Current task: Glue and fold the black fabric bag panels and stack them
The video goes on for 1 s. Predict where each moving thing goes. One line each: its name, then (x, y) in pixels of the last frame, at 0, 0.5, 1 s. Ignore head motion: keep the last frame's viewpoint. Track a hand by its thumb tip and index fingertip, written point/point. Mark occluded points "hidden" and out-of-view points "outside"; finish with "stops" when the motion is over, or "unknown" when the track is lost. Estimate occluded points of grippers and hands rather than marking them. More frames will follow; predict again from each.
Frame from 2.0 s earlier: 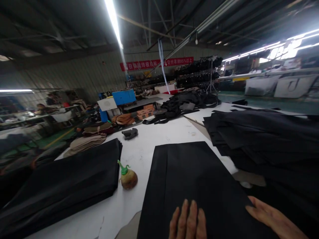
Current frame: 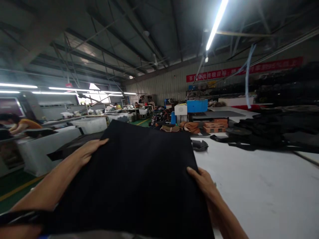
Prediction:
black fabric bag panel: (142, 183) (163, 175) (164, 175)
right hand: (189, 167)/(185, 171) (193, 167)/(193, 163) (192, 164)/(194, 161)

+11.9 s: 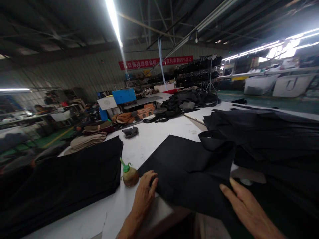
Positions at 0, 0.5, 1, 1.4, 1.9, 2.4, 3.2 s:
black fabric bag panel: (192, 173) (214, 177) (188, 164) (181, 163) (181, 163) (189, 168) (184, 165)
left hand: (156, 180)/(158, 176) (171, 188)/(171, 175) (175, 213)/(176, 198) (159, 181)/(158, 172) (164, 178)/(162, 167) (185, 202)/(177, 183) (161, 147)/(156, 140)

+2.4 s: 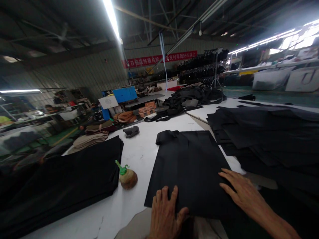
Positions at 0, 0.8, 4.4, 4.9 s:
black fabric bag panel: (189, 171) (184, 168) (184, 160) (183, 158)
left hand: (185, 209)/(177, 188) (160, 149)/(155, 141) (161, 170)/(162, 167) (160, 170)/(164, 167)
right hand: (222, 184)/(218, 174) (183, 179)/(179, 171) unknown

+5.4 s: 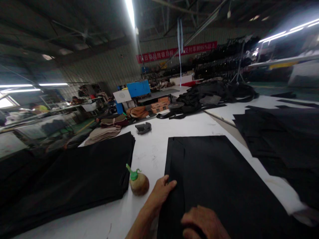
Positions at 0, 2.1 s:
black fabric bag panel: (214, 186) (194, 168)
left hand: (178, 179)/(178, 178) (184, 213)/(180, 192)
right hand: (182, 230)/(181, 228) (239, 162)/(234, 157)

